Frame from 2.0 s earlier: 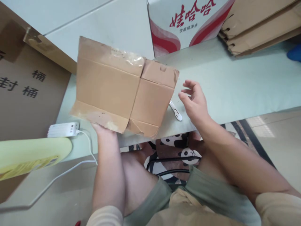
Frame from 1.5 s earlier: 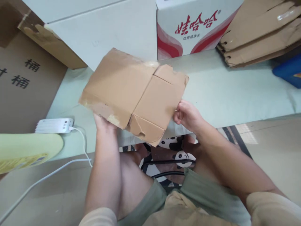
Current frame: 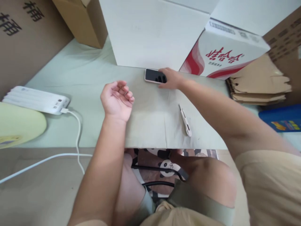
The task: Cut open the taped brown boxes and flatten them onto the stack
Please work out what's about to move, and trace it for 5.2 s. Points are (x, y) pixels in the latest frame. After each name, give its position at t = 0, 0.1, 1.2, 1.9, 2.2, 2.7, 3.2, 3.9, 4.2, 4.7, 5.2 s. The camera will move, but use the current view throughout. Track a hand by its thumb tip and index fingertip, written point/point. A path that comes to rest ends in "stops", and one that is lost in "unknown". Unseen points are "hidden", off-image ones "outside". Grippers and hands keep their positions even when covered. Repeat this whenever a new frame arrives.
brown cardboard box: (85, 22) (85, 22) (85, 22) (85, 22) (85, 22) (85, 22) (85, 22) (77, 8) (73, 28) (141, 111) (152, 110)
left hand: (113, 79)/(117, 82) (109, 77)/(114, 82) (100, 80)/(104, 84) (73, 84)/(72, 84) (81, 84)/(82, 86) (90, 82)/(92, 85) (81, 84)/(81, 86) (71, 84)/(73, 85) (35, 85)/(59, 90) (74, 68)/(97, 67) (87, 78)/(105, 79)
right hand: (158, 88)/(156, 72) (154, 88)/(153, 69) (152, 87)/(154, 76) (131, 78)/(130, 67) (158, 89)/(160, 80) (157, 89)/(161, 80) (154, 86)/(154, 76) (79, 25)/(78, 24) (86, 45)/(77, 39) (193, 138)/(184, 136) (190, 136)/(186, 132)

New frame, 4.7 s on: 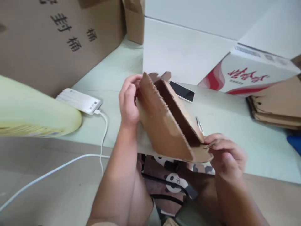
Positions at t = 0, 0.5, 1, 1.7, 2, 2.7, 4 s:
brown cardboard box: (169, 119) (183, 119) (184, 118) (162, 111) (187, 94) (180, 104) (181, 111)
white utility knife: (199, 125) (199, 125) (199, 125) (199, 125) (199, 125) (199, 125) (225, 121)
left hand: (129, 80)/(140, 79) (132, 87)/(144, 89) (155, 91)/(152, 93) (138, 92)/(142, 88) (157, 93)/(160, 99) (161, 101)/(165, 102) (165, 108)/(169, 105)
right hand: (222, 153)/(213, 150) (215, 150)/(213, 147) (211, 135)/(234, 119) (196, 137)/(191, 128) (197, 149)/(202, 120) (218, 134)/(211, 122) (228, 128)/(220, 129)

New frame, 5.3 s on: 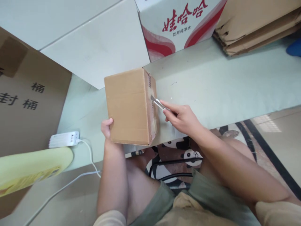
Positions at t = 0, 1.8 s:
brown cardboard box: (131, 107) (119, 98)
white utility knife: (162, 107) (157, 117)
left hand: (110, 118)/(115, 106) (95, 118)/(104, 108)
right hand: (165, 110)/(158, 102) (163, 121)/(151, 114)

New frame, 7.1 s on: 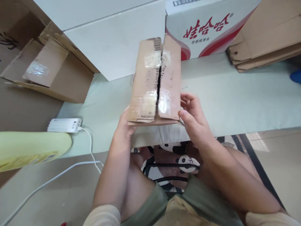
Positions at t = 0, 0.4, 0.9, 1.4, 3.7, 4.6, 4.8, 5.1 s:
brown cardboard box: (156, 82) (151, 92) (145, 95) (146, 94) (143, 94) outside outside (270, 34)
left hand: (135, 101)/(138, 99) (133, 111)/(126, 97) (124, 104)/(123, 105) (125, 108)/(125, 104) unknown
right hand: (177, 111)/(175, 97) (166, 124)/(159, 107) (169, 121)/(164, 109) (168, 121)/(166, 107) (176, 109)/(178, 110) outside unknown

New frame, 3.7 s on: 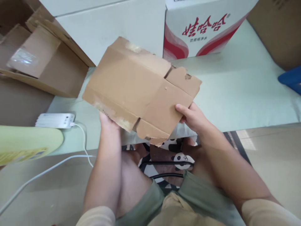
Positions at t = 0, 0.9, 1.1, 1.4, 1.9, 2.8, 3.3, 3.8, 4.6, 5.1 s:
brown cardboard box: (140, 91) outside outside (262, 38) stops
brown cardboard box: (45, 66) (45, 66) (45, 66) (45, 66) (45, 66) (122, 111) (142, 112) (146, 111) (137, 87) (132, 86)
right hand: (174, 104)/(175, 106) outside unknown

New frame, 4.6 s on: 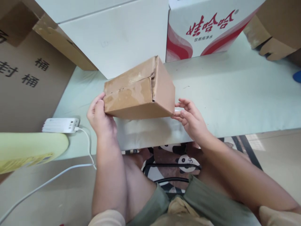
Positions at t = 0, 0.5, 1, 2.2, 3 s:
brown cardboard box: (140, 90) (135, 90) (130, 97) (124, 99) (119, 92)
white utility knife: (179, 110) (179, 110) (179, 110) (176, 108) (173, 116)
left hand: (100, 100)/(102, 96) (108, 105)/(126, 107) unknown
right hand: (178, 111)/(176, 102) (171, 130)/(166, 102) (173, 123)/(165, 108) (179, 113)/(169, 109) (178, 120)/(166, 116)

